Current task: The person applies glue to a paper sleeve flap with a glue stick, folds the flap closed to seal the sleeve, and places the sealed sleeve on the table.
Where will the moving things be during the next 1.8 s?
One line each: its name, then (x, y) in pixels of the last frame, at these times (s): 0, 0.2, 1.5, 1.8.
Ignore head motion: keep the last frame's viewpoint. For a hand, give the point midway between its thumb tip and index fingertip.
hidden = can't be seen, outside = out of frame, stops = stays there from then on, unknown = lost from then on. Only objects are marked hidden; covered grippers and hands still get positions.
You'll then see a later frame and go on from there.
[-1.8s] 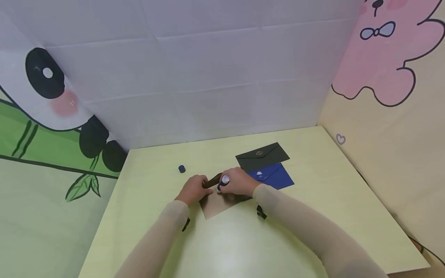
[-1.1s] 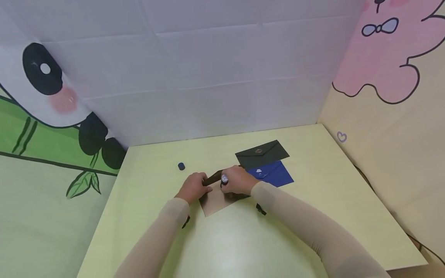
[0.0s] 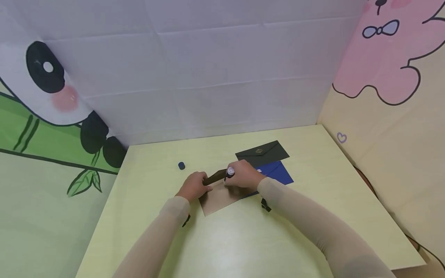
blue and white glue stick: (229, 174) (222, 179) (227, 183) (230, 175)
right hand: (221, 179) (215, 184) (220, 188) (221, 182)

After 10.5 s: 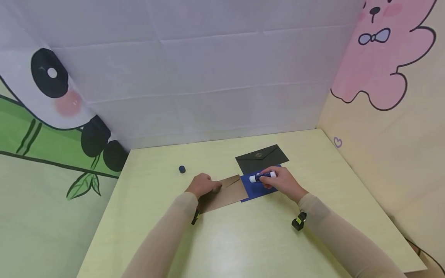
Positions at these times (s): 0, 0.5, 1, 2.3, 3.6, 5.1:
left hand: (209, 185) (215, 186) (210, 187) (215, 185) (207, 188) (201, 193)

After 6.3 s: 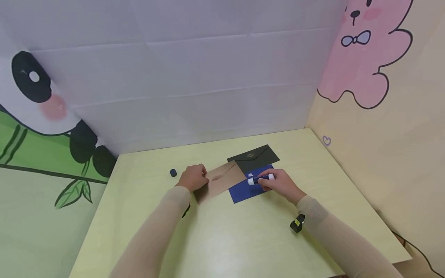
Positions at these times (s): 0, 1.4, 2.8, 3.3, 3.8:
blue and white glue stick: (261, 179) (247, 174) (225, 183) stops
left hand: (201, 177) (194, 174) (223, 197) stops
right hand: (252, 180) (240, 174) (217, 185) stops

